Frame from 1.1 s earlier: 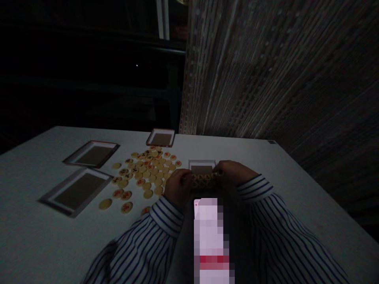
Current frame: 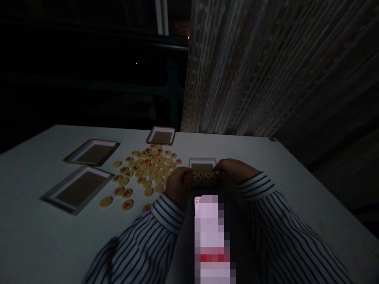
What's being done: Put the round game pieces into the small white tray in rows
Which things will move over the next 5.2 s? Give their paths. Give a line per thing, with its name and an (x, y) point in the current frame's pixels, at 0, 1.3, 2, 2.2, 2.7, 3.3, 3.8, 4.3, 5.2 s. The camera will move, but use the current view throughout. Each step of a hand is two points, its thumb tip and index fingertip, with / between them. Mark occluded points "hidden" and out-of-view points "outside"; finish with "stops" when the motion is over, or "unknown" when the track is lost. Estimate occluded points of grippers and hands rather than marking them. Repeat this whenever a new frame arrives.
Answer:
round wooden game piece with dark marking: (217, 172) (209, 174) (202, 174) stops
right hand: (219, 177)/(213, 174) (212, 177)/(208, 175) (205, 177)/(203, 174) (204, 177)/(204, 175) (215, 158)/(212, 156) (213, 150)/(209, 146) (221, 166)/(215, 165) (218, 175)/(213, 171) (219, 175)/(213, 172)

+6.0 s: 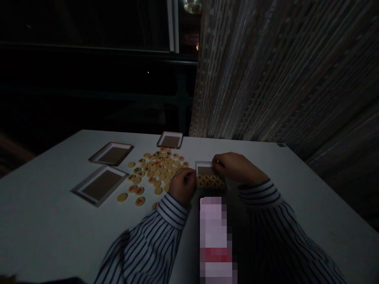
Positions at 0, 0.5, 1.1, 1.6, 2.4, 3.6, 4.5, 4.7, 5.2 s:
round wooden game piece with dark marking: hidden hidden hidden hidden (158, 154) (156, 154) (158, 151) (160, 150) (168, 150)
left hand: (193, 175)/(196, 173) (189, 167)/(190, 163) (151, 148)/(151, 146) (152, 159)/(154, 156) (152, 161)/(156, 160) (151, 154)/(155, 153) (153, 150)/(155, 147) (156, 150)/(158, 147) (166, 151)/(165, 146)
right hand: (216, 164)/(215, 165) (210, 161)/(210, 160) (205, 162)/(207, 161) (198, 161)/(197, 159) (162, 160)/(160, 156) (157, 157)/(156, 153) (168, 156)/(165, 147) (173, 155)/(171, 146) (185, 155)/(182, 146)

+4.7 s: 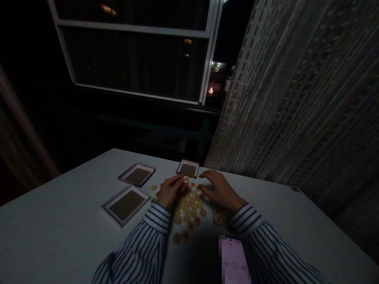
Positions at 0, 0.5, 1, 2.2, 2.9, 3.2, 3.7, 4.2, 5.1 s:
round wooden game piece with dark marking: (186, 179) (195, 181) (205, 184) (217, 197) (222, 198) (222, 197) (223, 197) (228, 196) (236, 205)
left hand: (184, 179)/(184, 176) (195, 181)/(193, 177) (206, 186)/(203, 182) (218, 193)/(213, 193) (223, 198)/(219, 196) (222, 198)/(219, 196) (222, 199)/(219, 196) (219, 198)/(218, 197) (214, 203)/(214, 200)
right hand: (200, 186)/(198, 177) (211, 188)/(209, 179) (224, 189)/(220, 181) (227, 193)/(221, 191) (226, 197)/(221, 196) (225, 202)/(220, 196) (224, 202)/(220, 194) (231, 199)/(226, 195) (238, 207)/(236, 207)

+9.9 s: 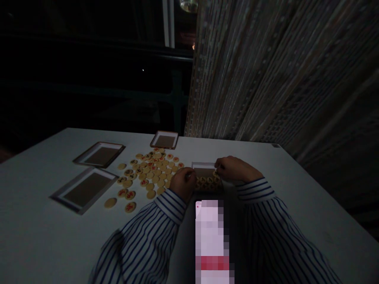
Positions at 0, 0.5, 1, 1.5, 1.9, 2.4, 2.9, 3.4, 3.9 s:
left hand: (193, 174)/(195, 172) (193, 173)/(194, 170) (191, 171)/(192, 169) (188, 170)/(189, 166) (189, 167)/(188, 163) (163, 154)/(163, 152) (126, 154)/(127, 151) (116, 163)/(119, 160) (116, 164)/(119, 159)
right hand: (219, 169)/(216, 168) (217, 166)/(215, 166) (216, 167)/(214, 166) (216, 166)/(213, 164) (216, 163)/(212, 160) (214, 162)/(210, 161) (209, 163)/(206, 163) (184, 160)/(182, 159) (147, 157)/(152, 159)

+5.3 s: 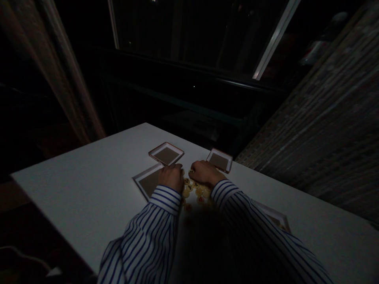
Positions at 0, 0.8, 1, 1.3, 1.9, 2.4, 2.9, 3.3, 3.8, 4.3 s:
round wooden game piece with dark marking: (191, 172) (205, 172) (210, 176) (216, 183) (220, 187) (224, 190) (235, 195) (251, 194) (272, 189) (281, 193)
left hand: (181, 171)/(182, 167) (196, 167)/(197, 166) (206, 171)/(207, 175) (216, 181)/(212, 180) (222, 187)/(218, 180) (226, 190)/(220, 183) (243, 203)/(232, 190) (259, 201)/(248, 191) (280, 191)/(270, 184) (286, 195)/(283, 189)
right hand: (191, 173)/(194, 172) (205, 177)/(203, 168) (208, 181)/(208, 174) (214, 188)/(213, 181) (236, 198)/(233, 185) (272, 195)/(262, 185) (283, 200)/(272, 189) (287, 202)/(275, 190) (294, 202)/(282, 188) (290, 199)/(278, 190)

